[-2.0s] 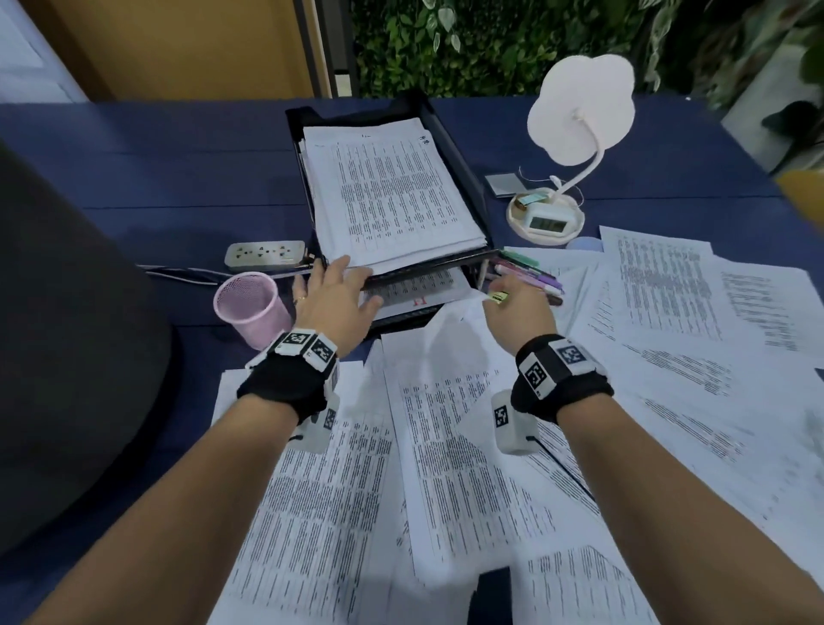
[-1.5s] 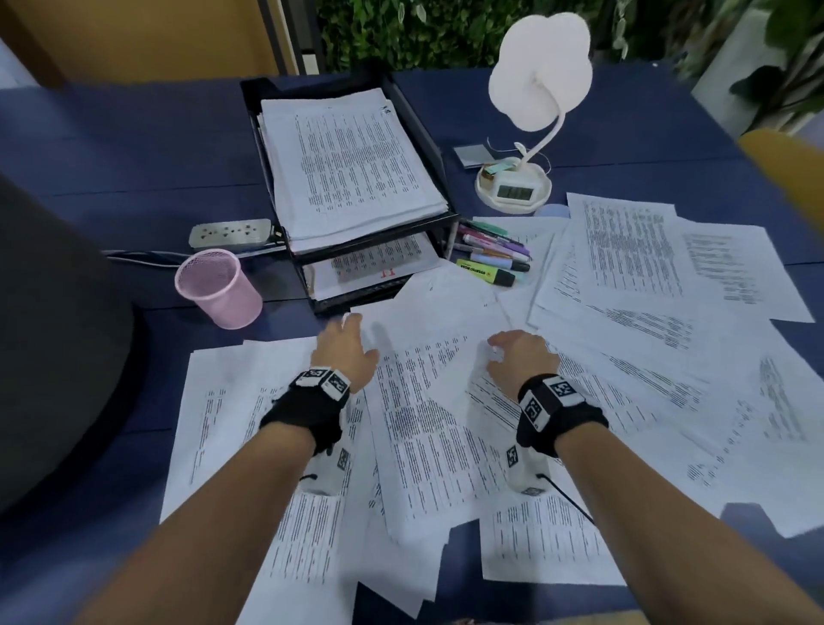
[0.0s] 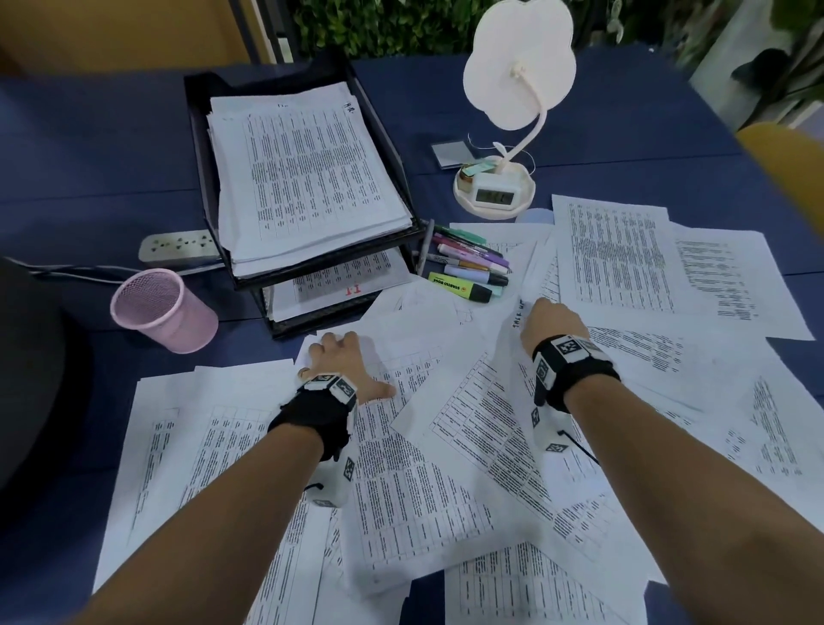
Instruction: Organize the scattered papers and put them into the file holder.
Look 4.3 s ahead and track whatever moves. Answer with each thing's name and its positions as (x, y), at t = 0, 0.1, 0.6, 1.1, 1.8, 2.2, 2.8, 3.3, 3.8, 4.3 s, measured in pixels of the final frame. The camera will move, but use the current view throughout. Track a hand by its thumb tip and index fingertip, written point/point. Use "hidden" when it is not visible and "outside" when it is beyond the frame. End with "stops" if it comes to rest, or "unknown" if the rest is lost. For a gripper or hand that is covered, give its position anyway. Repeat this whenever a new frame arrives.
first bunch of printed sheets: (615, 258) (615, 258) (615, 258) (615, 258) (615, 258) (531, 291) (495, 318) (479, 359) (451, 380) (466, 274)
left hand: (394, 388)/(353, 342) (393, 389)/(351, 343) (364, 325)/(355, 350) (406, 373)/(381, 345) (404, 374)/(386, 357) (392, 340)/(382, 352) (400, 349)/(385, 357) (363, 316)/(371, 311) (390, 334)/(388, 319) (402, 281)/(388, 275)
right hand: (534, 320)/(541, 314) (539, 320)/(542, 316) (458, 312)/(438, 350) (543, 349)/(561, 322) (543, 328)/(539, 290) (481, 357)/(472, 328) (524, 323)/(579, 309) (552, 321)/(551, 332) (503, 332)/(513, 308) (527, 284)/(528, 273)

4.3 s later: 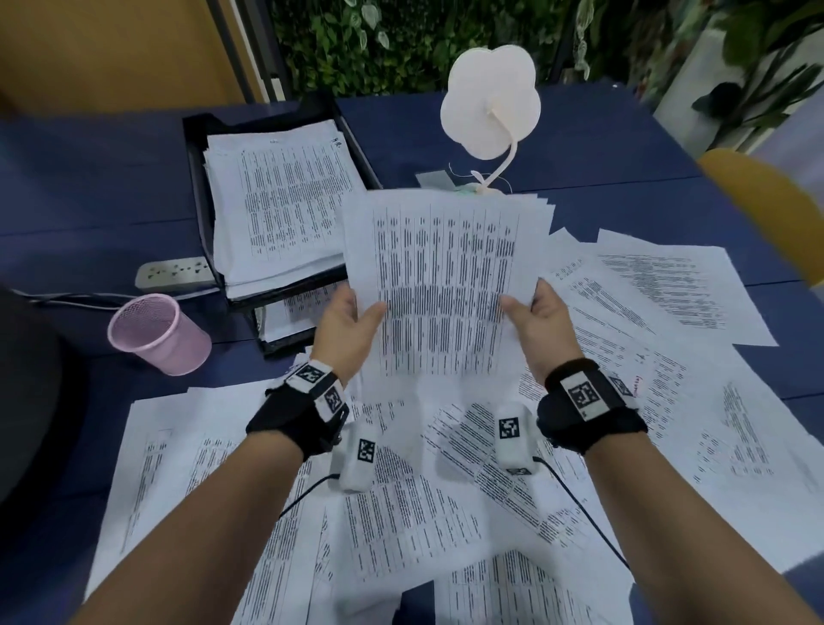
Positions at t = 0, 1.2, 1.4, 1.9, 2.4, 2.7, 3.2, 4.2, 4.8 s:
first bunch of printed sheets: (443, 290) (386, 386) (365, 395) (360, 394) (348, 409) (354, 412) (398, 410) (395, 408) (422, 412)
task list sheet with red note: (618, 361) (618, 361) (573, 371) (563, 374) (381, 415) (408, 405) (402, 408) (399, 407) (355, 405)
left hand: (386, 298)/(374, 293) (340, 361)/(333, 354) (319, 374)/(308, 376) (322, 375)/(299, 377) (311, 369)/(304, 369) (317, 367)/(326, 356) (357, 378)/(344, 371) (348, 379)/(328, 370) (359, 364)/(331, 366)
right hand: (501, 298)/(502, 288) (502, 376)/(490, 355) (472, 392)/(482, 354) (483, 361)/(492, 358) (436, 346)/(435, 355) (469, 372)/(485, 346) (485, 371)/(487, 360) (503, 347)/(512, 337) (504, 374)/(515, 365)

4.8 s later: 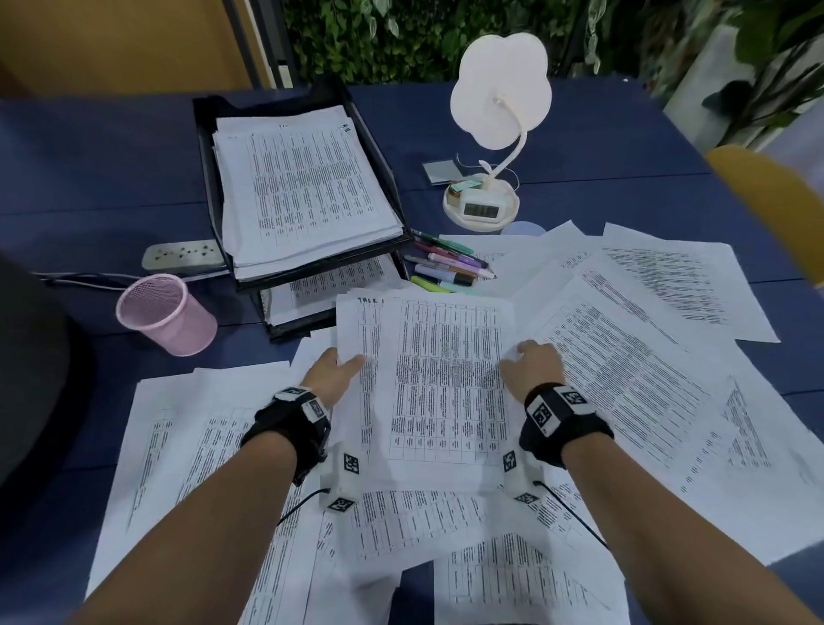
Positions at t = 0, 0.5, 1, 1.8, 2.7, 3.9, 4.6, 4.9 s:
first bunch of printed sheets: (431, 387) (435, 389) (409, 392) (406, 397) (431, 407) (429, 373) (432, 272) (430, 262)
left hand: (364, 349)/(336, 351) (379, 363)/(354, 348) (360, 367)/(339, 359) (361, 368)/(335, 355) (384, 363)/(367, 349) (382, 322)/(371, 298) (371, 273)/(351, 234) (375, 274)/(360, 249)
right hand: (507, 362)/(518, 354) (493, 362)/(514, 346) (503, 369)/(527, 343) (492, 332)/(493, 345) (494, 372)/(493, 351) (488, 334)/(492, 315) (501, 291)/(507, 267) (490, 290)/(499, 270)

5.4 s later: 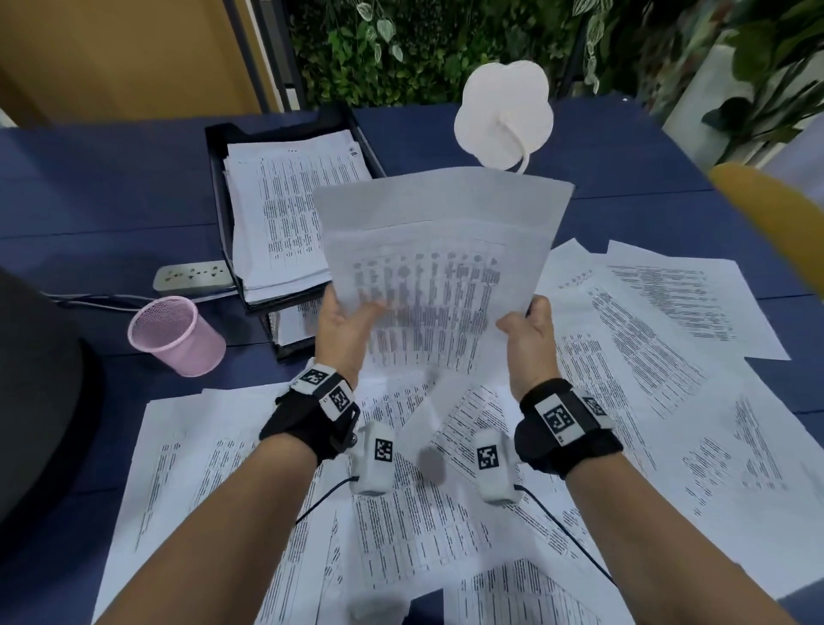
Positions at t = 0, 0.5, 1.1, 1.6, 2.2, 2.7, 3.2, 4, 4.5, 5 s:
first bunch of printed sheets: (438, 277) (441, 275) (386, 394) (354, 355) (339, 319) (339, 313) stops
second bunch of printed sheets: (586, 380) (586, 380) (586, 380) (586, 380) (586, 380) (586, 380) (586, 380) (586, 380) (586, 380) (567, 403)
left hand: (384, 301)/(367, 272) (385, 297)/(373, 284) (345, 385)/(318, 375) (304, 378)/(298, 375) (290, 340)/(284, 330) (281, 333)/(279, 344) (317, 375)/(314, 373) (381, 417)/(334, 372) (395, 382)/(383, 367) (436, 412)/(414, 373)
right hand: (498, 320)/(506, 304) (494, 333)/(497, 322) (464, 405)/(466, 386) (425, 361)/(426, 354) (403, 308)/(401, 290) (401, 299)/(400, 292) (466, 357)/(460, 349) (546, 378)/(578, 361) (559, 360)/(628, 373) (558, 372)/(624, 368)

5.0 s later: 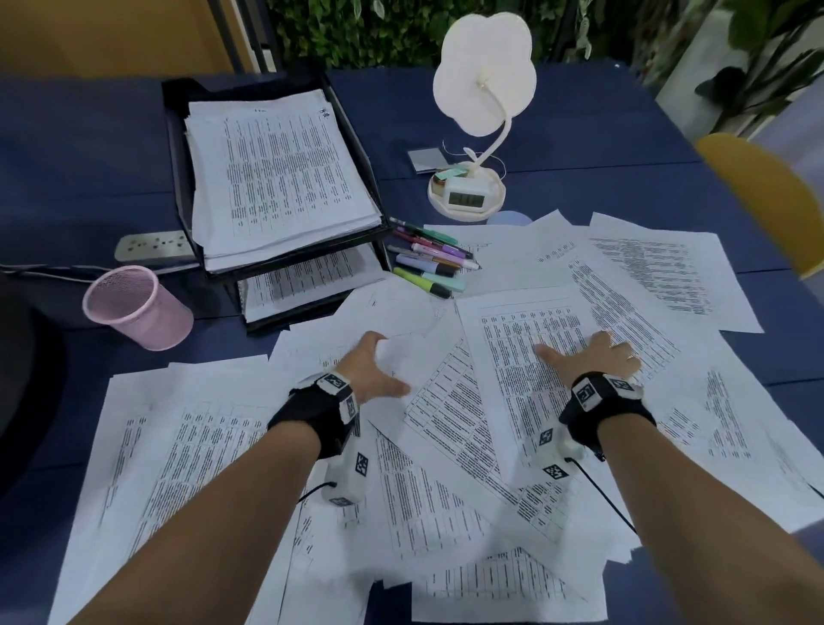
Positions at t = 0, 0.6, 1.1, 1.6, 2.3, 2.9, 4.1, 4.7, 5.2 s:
second bunch of printed sheets: (530, 371) (516, 362) (508, 368) (479, 388) (459, 401) (413, 395) (402, 399) stops
mostly blank sheet marked H.R.: hidden hidden hidden hidden hidden (553, 347) (531, 369) (549, 395) (577, 241)
left hand: (410, 384)/(388, 346) (377, 340)/(361, 313) (363, 353)/(339, 314) (347, 351)/(333, 331) (341, 329)/(344, 337) (370, 334)/(346, 331) (354, 353)/(344, 331) (349, 348)/(333, 336) (351, 343)/(329, 333)
right hand: (534, 345)/(600, 341) (517, 345)/(564, 338) (544, 346)/(609, 350) (561, 358)/(560, 346) (509, 355)/(521, 332) (481, 348)/(476, 347) (523, 257)/(527, 259) (586, 344)/(627, 338) (664, 236)/(678, 224)

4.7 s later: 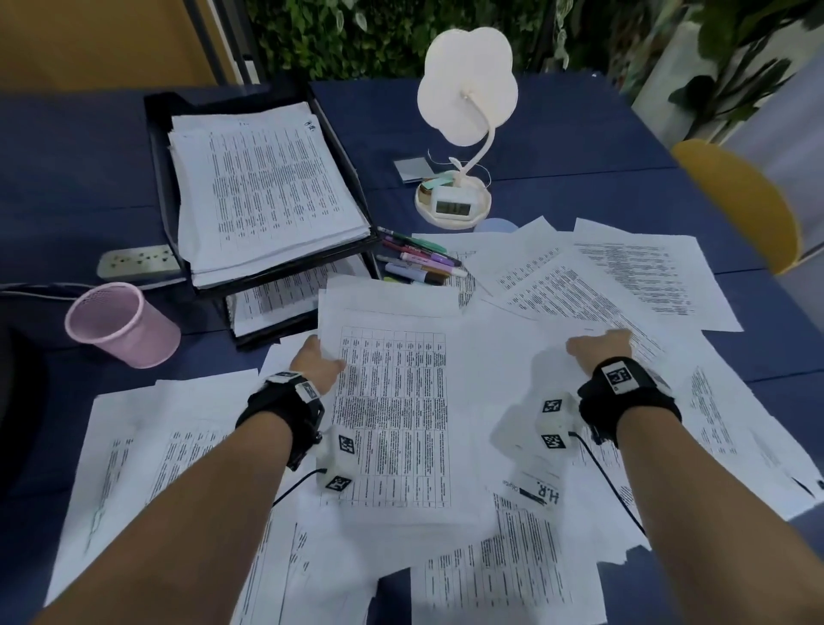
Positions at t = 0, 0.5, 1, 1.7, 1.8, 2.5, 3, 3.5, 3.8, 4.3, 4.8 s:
second bunch of printed sheets: (393, 406) (396, 408) (395, 408) (416, 396) (417, 397) (421, 261) (412, 245) (428, 236) (422, 238) (367, 257) (350, 365)
mostly blank sheet marked H.R.: (541, 399) (563, 248) (562, 226) (418, 386) (419, 387) (421, 269) (412, 269) (427, 260) (422, 262) (371, 277) (352, 377)
left hand: (341, 359)/(324, 348) (343, 354)/(320, 345) (314, 331)/(305, 336) (367, 344)/(346, 344) (359, 354)/(348, 338) (342, 233)/(303, 204) (351, 257)/(320, 232) (362, 267)/(349, 242) (359, 277)/(349, 253) (322, 293)/(311, 277) (306, 379)/(294, 369)
right hand: (575, 348)/(614, 341) (646, 242)/(658, 230) (646, 268)/(675, 265) (496, 334)/(493, 331) (492, 336)/(491, 336) (483, 273)/(480, 261) (481, 275)/(489, 257) (486, 285)/(487, 261) (484, 301)/(484, 279) (454, 335)/(449, 330) (436, 391)/(430, 384)

